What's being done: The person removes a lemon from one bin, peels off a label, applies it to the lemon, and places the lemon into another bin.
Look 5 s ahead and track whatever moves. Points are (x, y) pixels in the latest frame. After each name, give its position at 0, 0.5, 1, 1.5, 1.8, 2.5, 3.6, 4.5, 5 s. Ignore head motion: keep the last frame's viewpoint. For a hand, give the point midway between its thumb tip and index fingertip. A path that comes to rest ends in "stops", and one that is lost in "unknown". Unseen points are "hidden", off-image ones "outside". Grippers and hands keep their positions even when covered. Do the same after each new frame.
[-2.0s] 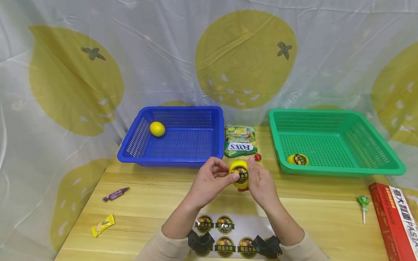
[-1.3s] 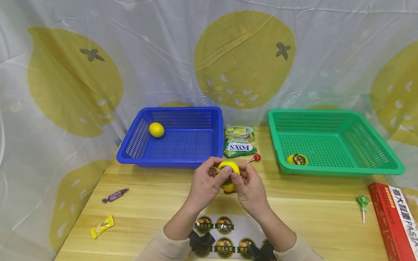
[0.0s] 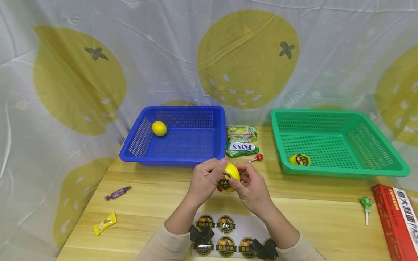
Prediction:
yellow lemon: (229, 177) (237, 174) (244, 170) (240, 173) (239, 173) (237, 173) (270, 161) (297, 144) (286, 136)
left hand: (225, 166) (230, 168) (234, 175) (238, 175) (238, 175) (236, 174) (264, 161) (292, 145) (289, 146)
right hand: (225, 173) (234, 165) (236, 165) (243, 167) (240, 164) (300, 170) (334, 167) stops

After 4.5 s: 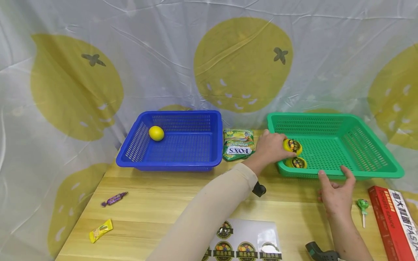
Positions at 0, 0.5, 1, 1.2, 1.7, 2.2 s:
yellow lemon: (292, 147) (280, 139) stops
left hand: (288, 148) (285, 148) (251, 166) (220, 159) (160, 126) (155, 124)
right hand: (330, 169) (330, 170) (269, 169) (243, 167) (210, 146) (209, 146)

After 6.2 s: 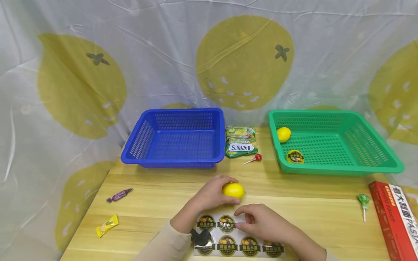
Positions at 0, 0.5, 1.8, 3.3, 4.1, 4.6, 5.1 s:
round black and gold fruit label: (226, 224) (226, 224) (230, 224) (231, 221) (234, 209) (238, 195) (238, 195)
left hand: (235, 193) (231, 195) (215, 223) (215, 222) (225, 205) (231, 188) (230, 189)
right hand: (231, 222) (232, 227) (227, 226) (232, 222) (235, 213) (237, 202) (238, 201)

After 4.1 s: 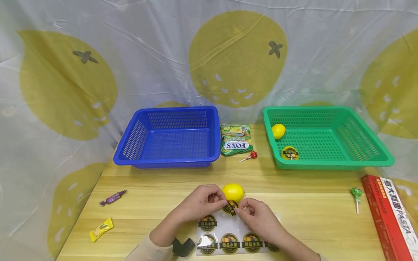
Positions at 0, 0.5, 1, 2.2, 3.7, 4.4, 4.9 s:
yellow lemon: (233, 193) (233, 193) (232, 193) (239, 167) (238, 167) (228, 177) (238, 166)
round black and gold fruit label: (231, 207) (234, 193) (235, 193) (239, 167) (237, 169) (225, 179) (241, 167)
left hand: (222, 204) (227, 187) (227, 188) (228, 169) (226, 168) (220, 162) (232, 166)
right hand: (232, 212) (233, 200) (234, 199) (243, 166) (236, 162) (225, 171) (239, 161)

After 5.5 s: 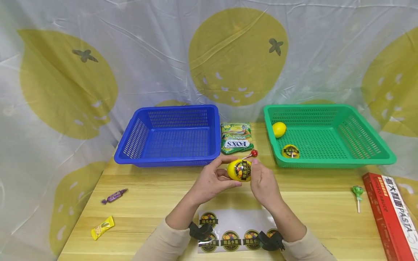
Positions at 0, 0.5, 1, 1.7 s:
yellow lemon: (240, 170) (239, 172) (240, 173) (283, 143)
round black and gold fruit label: (243, 170) (240, 172) (241, 172) (287, 142)
left hand: (235, 173) (232, 175) (233, 175) (277, 144)
right hand: (244, 163) (283, 165) (323, 157) (320, 158)

